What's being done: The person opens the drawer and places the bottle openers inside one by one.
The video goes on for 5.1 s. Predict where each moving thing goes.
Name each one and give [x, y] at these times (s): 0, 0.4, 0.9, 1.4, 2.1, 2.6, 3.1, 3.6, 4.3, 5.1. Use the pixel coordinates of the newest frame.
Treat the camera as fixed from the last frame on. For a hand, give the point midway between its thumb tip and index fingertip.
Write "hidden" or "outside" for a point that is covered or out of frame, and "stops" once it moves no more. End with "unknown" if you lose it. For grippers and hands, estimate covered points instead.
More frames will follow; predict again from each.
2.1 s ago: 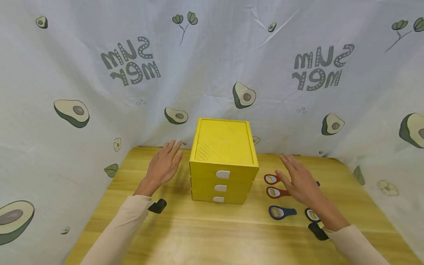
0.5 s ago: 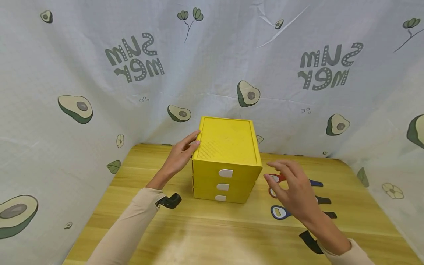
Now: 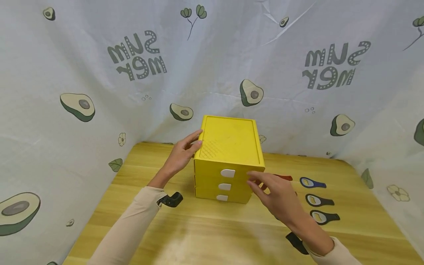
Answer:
yellow plastic drawer with white pull tab: [228, 172] [228, 172] [228, 172] [228, 172] [228, 178] [229, 181] [229, 187] [229, 192] stops
right hand: [257, 182] [248, 179] [243, 178] [241, 177] [241, 189] [240, 198] [240, 214] [242, 224] [250, 224] [288, 200]

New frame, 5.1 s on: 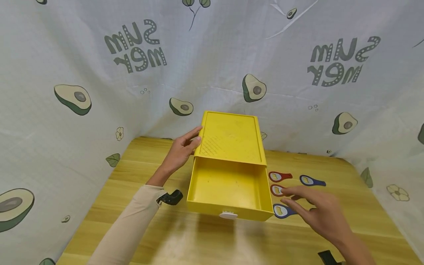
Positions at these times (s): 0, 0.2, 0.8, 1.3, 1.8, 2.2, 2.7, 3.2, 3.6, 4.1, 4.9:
blue bottle opener: [285, 211] [285, 211] [285, 211] [285, 211] [284, 209] [283, 203] [280, 187] [279, 169] [272, 162] [247, 165] [217, 178]
right hand: [291, 201] [289, 200] [293, 208] [298, 214] [298, 213] [298, 207] [297, 192] [298, 177] [291, 170] [265, 172] [234, 182]

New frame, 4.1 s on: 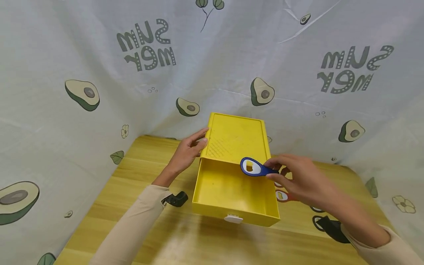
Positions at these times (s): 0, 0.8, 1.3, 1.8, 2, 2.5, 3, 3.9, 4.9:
blue bottle opener: [257, 169] [224, 181] [216, 187] stops
right hand: [274, 177] [241, 185] [233, 188] [236, 187] [247, 174] [291, 162] [315, 174] [333, 217] [340, 233]

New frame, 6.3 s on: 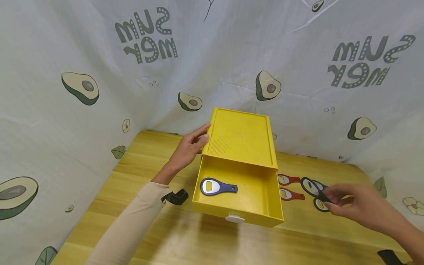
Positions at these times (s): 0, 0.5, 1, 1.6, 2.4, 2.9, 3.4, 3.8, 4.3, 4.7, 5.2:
yellow plastic drawer with white pull tab: [238, 191] [238, 191] [238, 191] [238, 191] [238, 191] [238, 191] [238, 191] [238, 191] [238, 193] [238, 191] [238, 179]
black bottle opener: [315, 190] [303, 176] [270, 174] [253, 177] [250, 180] stops
right hand: [334, 204] [322, 190] [287, 188] [268, 187] [264, 186] [274, 187] [278, 218] [260, 241] [252, 231] [249, 226] [250, 201]

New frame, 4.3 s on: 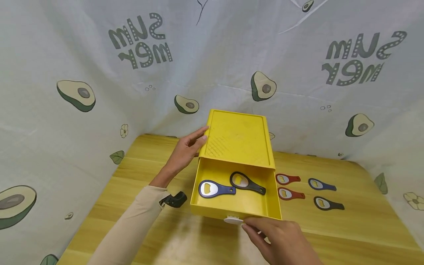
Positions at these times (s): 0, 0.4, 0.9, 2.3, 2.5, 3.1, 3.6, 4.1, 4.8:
yellow plastic drawer with white pull tab: [235, 194] [235, 191] [235, 180] [236, 171] stops
yellow plastic drawer with white pull tab: hidden hidden hidden [231, 185] [231, 185] [231, 185] [231, 188] [231, 192] [231, 197]
right hand: [249, 232] [246, 226] [246, 201] [248, 181] [246, 187] [243, 190] [243, 201] [243, 209] [242, 222]

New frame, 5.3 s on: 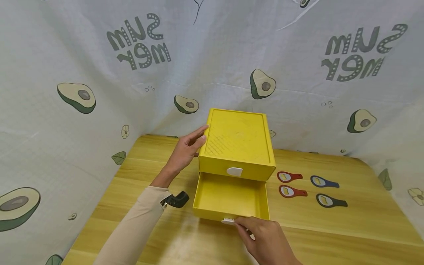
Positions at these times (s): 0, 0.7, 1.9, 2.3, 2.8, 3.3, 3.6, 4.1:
right hand: [242, 226] [241, 234] [267, 220] [289, 199] [300, 191] [301, 194] [302, 198] [301, 194]

